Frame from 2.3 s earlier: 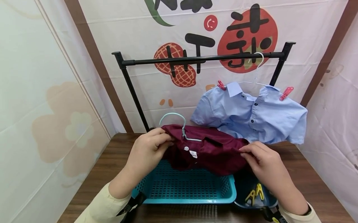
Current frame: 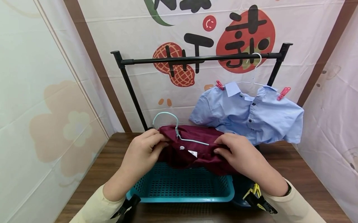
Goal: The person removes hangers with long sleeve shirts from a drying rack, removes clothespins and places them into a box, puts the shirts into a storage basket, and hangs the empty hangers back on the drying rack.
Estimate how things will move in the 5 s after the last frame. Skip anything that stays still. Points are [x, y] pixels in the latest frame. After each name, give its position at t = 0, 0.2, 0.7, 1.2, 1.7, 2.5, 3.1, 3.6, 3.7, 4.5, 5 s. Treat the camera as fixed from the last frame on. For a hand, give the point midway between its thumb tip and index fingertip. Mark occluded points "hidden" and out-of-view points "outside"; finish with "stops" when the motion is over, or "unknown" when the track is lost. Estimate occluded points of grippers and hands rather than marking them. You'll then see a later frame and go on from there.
light teal wire hanger: [178, 146] [176, 145] [171, 143] [169, 142] [169, 142] [166, 140] [165, 138] [164, 137] [164, 137] [162, 138] [166, 139]
left hand: [162, 143] [161, 143] [155, 140] [153, 140] [152, 140] [149, 136] [146, 134] [145, 133] [145, 133] [144, 134] [149, 135]
right hand: [207, 148] [210, 149] [217, 150] [221, 152] [224, 153] [234, 156] [232, 159] [230, 162] [230, 162] [219, 170] [212, 175]

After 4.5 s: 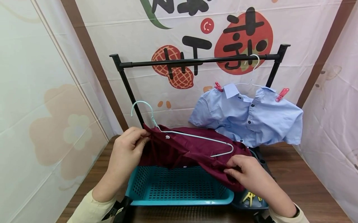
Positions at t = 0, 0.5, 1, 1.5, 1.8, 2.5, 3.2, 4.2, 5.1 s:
maroon shirt: [195, 152] [197, 154] [199, 156] [198, 156] [199, 157] [200, 159] [201, 160] [200, 160] [198, 160]
light teal wire hanger: [161, 140] [164, 142] [167, 143] [167, 145] [169, 147] [174, 152] [178, 156] [180, 157] [190, 154]
left hand: [142, 136] [147, 138] [150, 139] [151, 141] [153, 143] [158, 148] [162, 150] [163, 152] [153, 154]
right hand: [218, 172] [211, 177] [207, 181] [218, 176] [233, 163] [226, 159] [219, 161] [222, 160] [227, 156]

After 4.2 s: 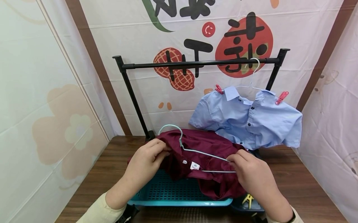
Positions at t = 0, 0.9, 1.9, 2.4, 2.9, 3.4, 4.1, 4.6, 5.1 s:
maroon shirt: [200, 161] [198, 161] [197, 161] [195, 161] [195, 161] [194, 161] [193, 162] [193, 162] [194, 165]
light teal wire hanger: [180, 157] [190, 155] [197, 154] [200, 152] [203, 151] [208, 150] [215, 148] [221, 145] [222, 143]
left hand: [163, 152] [154, 154] [143, 159] [139, 160] [136, 160] [134, 159] [130, 160] [127, 161] [131, 166]
right hand: [222, 162] [226, 157] [235, 155] [237, 154] [240, 153] [244, 152] [252, 150] [258, 148] [260, 148]

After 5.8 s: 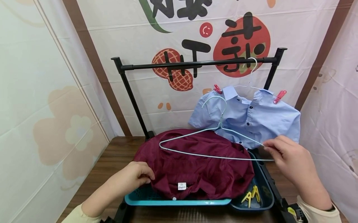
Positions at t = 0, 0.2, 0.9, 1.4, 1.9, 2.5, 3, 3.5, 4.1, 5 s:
left hand: [146, 181] [145, 184] [146, 175] [143, 154] [131, 123] [119, 96] [117, 92] [123, 94] [126, 99] [128, 101]

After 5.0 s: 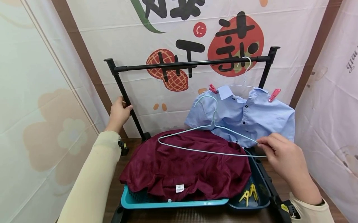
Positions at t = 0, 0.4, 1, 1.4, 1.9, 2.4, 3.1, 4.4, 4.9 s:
light teal wire hanger: [212, 139] [211, 135] [208, 125] [203, 114] [194, 102] [188, 93] [177, 87] [169, 100] [166, 100]
right hand: [251, 144] [249, 143] [246, 131] [241, 119] [231, 105] [223, 93] [208, 86] [197, 102] [194, 106]

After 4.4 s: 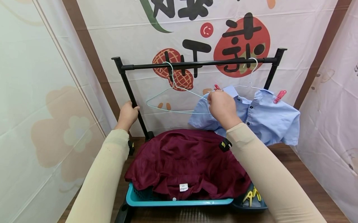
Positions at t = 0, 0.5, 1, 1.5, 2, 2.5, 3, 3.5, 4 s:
right hand: [202, 101] [200, 106] [199, 107] [197, 108] [200, 108] [212, 113] [219, 129] [219, 142] [222, 151]

